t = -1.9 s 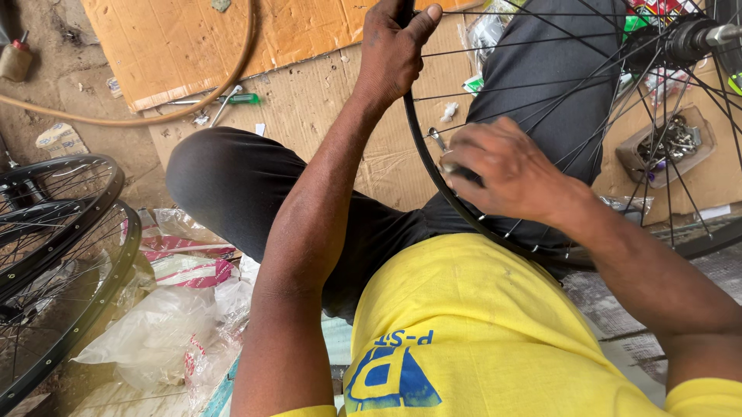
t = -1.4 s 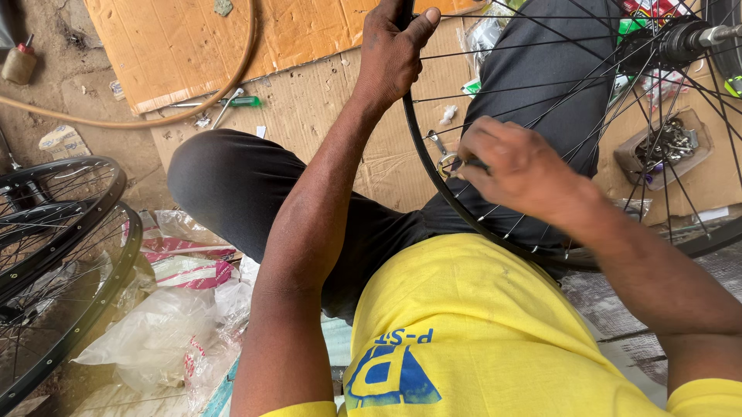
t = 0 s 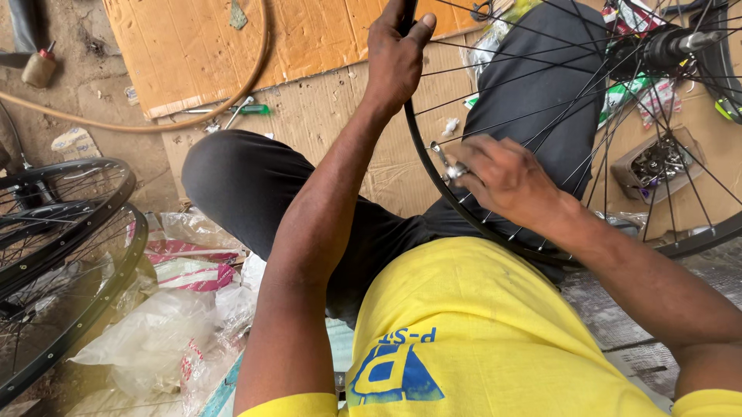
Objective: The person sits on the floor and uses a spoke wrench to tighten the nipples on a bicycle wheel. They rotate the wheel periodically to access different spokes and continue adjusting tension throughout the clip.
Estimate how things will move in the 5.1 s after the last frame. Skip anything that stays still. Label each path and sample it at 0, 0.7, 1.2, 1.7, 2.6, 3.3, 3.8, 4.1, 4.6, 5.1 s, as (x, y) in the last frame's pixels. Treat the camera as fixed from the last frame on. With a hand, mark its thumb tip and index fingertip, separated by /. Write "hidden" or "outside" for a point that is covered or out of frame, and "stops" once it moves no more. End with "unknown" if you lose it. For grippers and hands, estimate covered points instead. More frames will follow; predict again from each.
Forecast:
black spoked bicycle wheel: (647, 52) (645, 63) (641, 62) (641, 68) (639, 62) (640, 67) (642, 64) (643, 69) (644, 59) (644, 51)
round metal spoke wrench: (456, 170) (457, 178) (452, 175) (449, 179) (452, 176) (446, 175) (446, 175) (453, 181) (480, 164) (447, 168)
left hand: (427, 17)/(422, 3) (430, 25)/(427, 41) (427, 27)/(425, 46) (429, 27)/(422, 45) (427, 28)/(428, 40) (429, 25)/(427, 38) (429, 27)/(428, 37) (430, 26)/(427, 33) (420, 49)/(399, 14) (423, 3)/(424, 14)
right hand: (456, 183)/(452, 157) (464, 197)/(452, 159) (457, 180)/(456, 162) (465, 177)/(457, 160) (455, 201)/(438, 161) (450, 181)/(441, 160) (464, 179)/(444, 161) (471, 175)/(455, 157) (472, 181)/(480, 169) (451, 188)/(444, 171)

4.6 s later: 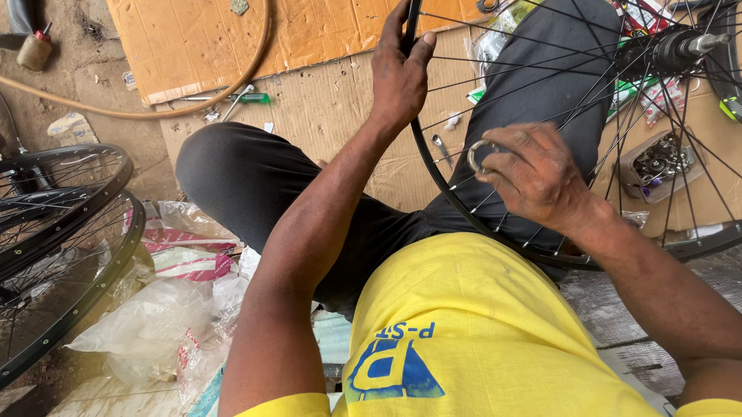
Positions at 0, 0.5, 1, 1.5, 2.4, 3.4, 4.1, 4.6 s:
black spoked bicycle wheel: (654, 53) (654, 44) (684, 59) (648, 51) (654, 59) (654, 62) (642, 58) (651, 62)
round metal spoke wrench: (483, 156) (450, 160) (454, 185) (453, 175) (453, 180) (463, 136) (436, 170) (456, 179)
left hand: (425, 38)/(404, 1) outside/(430, 2) outside (415, 11)/(410, 40) (408, 26)/(433, 9) (435, 10)/(428, 38) (423, 9)/(423, 25) (427, 18)/(431, 31)
right hand: (475, 174)/(484, 162) (454, 180)/(447, 163) (475, 177)/(473, 172) (459, 189)/(451, 169) (472, 166)/(457, 154) (470, 154)/(465, 136) (457, 166)/(452, 158) (463, 203)/(448, 178)

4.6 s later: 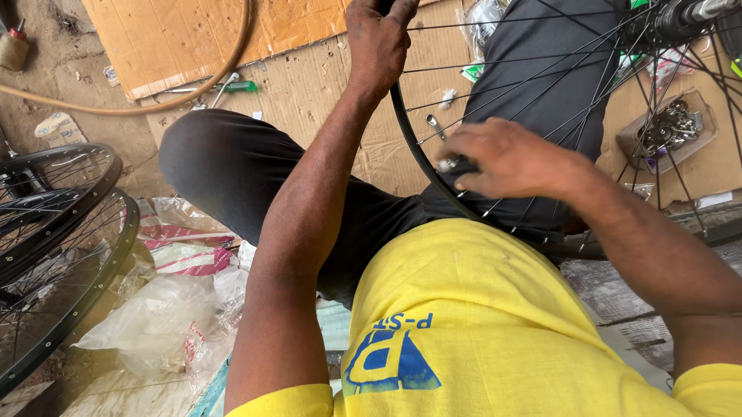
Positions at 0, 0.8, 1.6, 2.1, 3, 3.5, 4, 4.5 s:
round metal spoke wrench: (448, 163) (452, 161) (450, 163) (459, 147) (451, 164) stops
left hand: outside/(415, 5) outside/(414, 12) outside/(418, 9) outside/(408, 6) outside outside/(420, 5) outside outside
right hand: (456, 188)/(439, 163) (452, 168)/(447, 150) (468, 147)/(451, 133) (454, 168)/(456, 155) (468, 157)/(451, 142) (456, 183)/(441, 145) (456, 151)/(452, 144) (462, 158)/(445, 141)

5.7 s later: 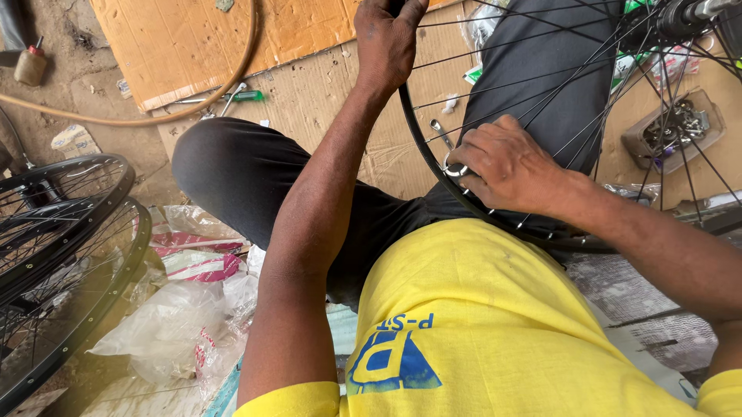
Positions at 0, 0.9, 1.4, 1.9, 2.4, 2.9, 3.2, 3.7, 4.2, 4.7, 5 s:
round metal spoke wrench: (456, 166) (456, 161) (460, 154) (454, 162) (449, 166) (449, 165) (451, 165) (453, 165) (455, 161) (459, 153) (448, 143)
left hand: outside outside outside/(423, 5) outside/(421, 0) outside outside/(420, 7) outside/(419, 2) outside/(419, 16) outside/(423, 15) outside/(423, 6) (425, 0)/outside
right hand: (465, 180)/(457, 159) (457, 169)/(462, 151) (479, 150)/(473, 146) (464, 178)/(459, 170) (463, 184)/(461, 171) (473, 155)/(466, 150) (474, 179)/(462, 173) (461, 179)/(471, 169) (455, 171)/(472, 157) (465, 160)/(471, 154) (457, 145)/(451, 132)

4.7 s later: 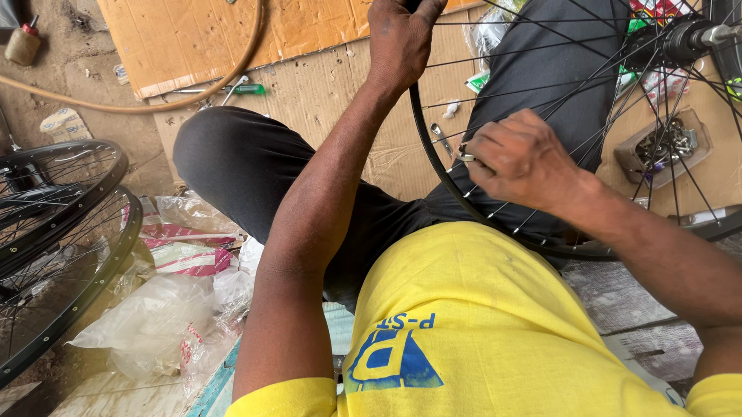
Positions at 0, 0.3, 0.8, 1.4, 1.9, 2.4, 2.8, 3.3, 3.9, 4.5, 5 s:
round metal spoke wrench: (466, 154) (456, 143) (464, 164) (459, 165) (464, 164) (463, 164) (457, 167) (457, 163) stops
left hand: outside/(437, 6) (440, 0)/outside outside/(429, 10) outside/(428, 15) outside/(428, 16) outside/(424, 17) outside/(427, 14) (415, 13)/(424, 8) (416, 18)/(426, 12) (415, 19)/(427, 8) (414, 18)/(428, 4)
right hand: (472, 161)/(478, 155) (464, 146)/(460, 133) (464, 181)/(458, 156) (474, 157)/(456, 141) (459, 172)/(455, 140) (464, 174)/(456, 144) (471, 185)/(462, 163) (464, 183)/(460, 166) (469, 184)/(464, 163) (459, 171)/(474, 160) (463, 167)/(465, 157)

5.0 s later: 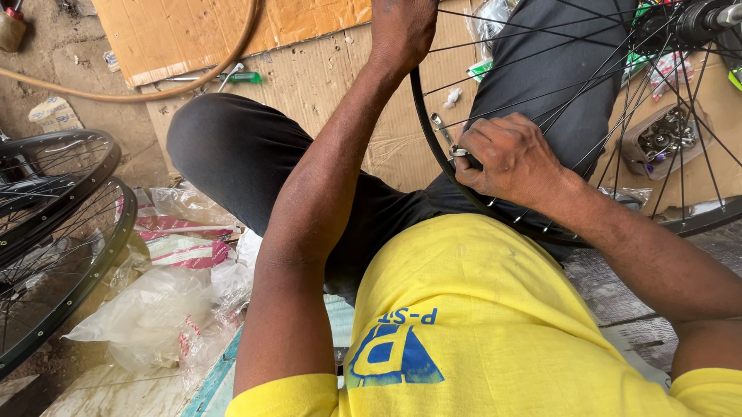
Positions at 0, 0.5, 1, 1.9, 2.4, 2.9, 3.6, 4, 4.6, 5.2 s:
round metal spoke wrench: (459, 152) (454, 151) (460, 159) (479, 144) (465, 139) (458, 145) (458, 148) (458, 149) (463, 148) (463, 146)
left hand: (415, 2)/outside outside outside outside outside outside outside stops
right hand: (465, 158)/(468, 148) (462, 160)/(458, 144) (475, 166)/(465, 143) (481, 160)/(487, 150) (476, 138)/(462, 127) (479, 149)/(462, 124) (464, 171)/(464, 156) (463, 172)/(462, 160) (464, 163)/(473, 151) (459, 157)/(468, 140)

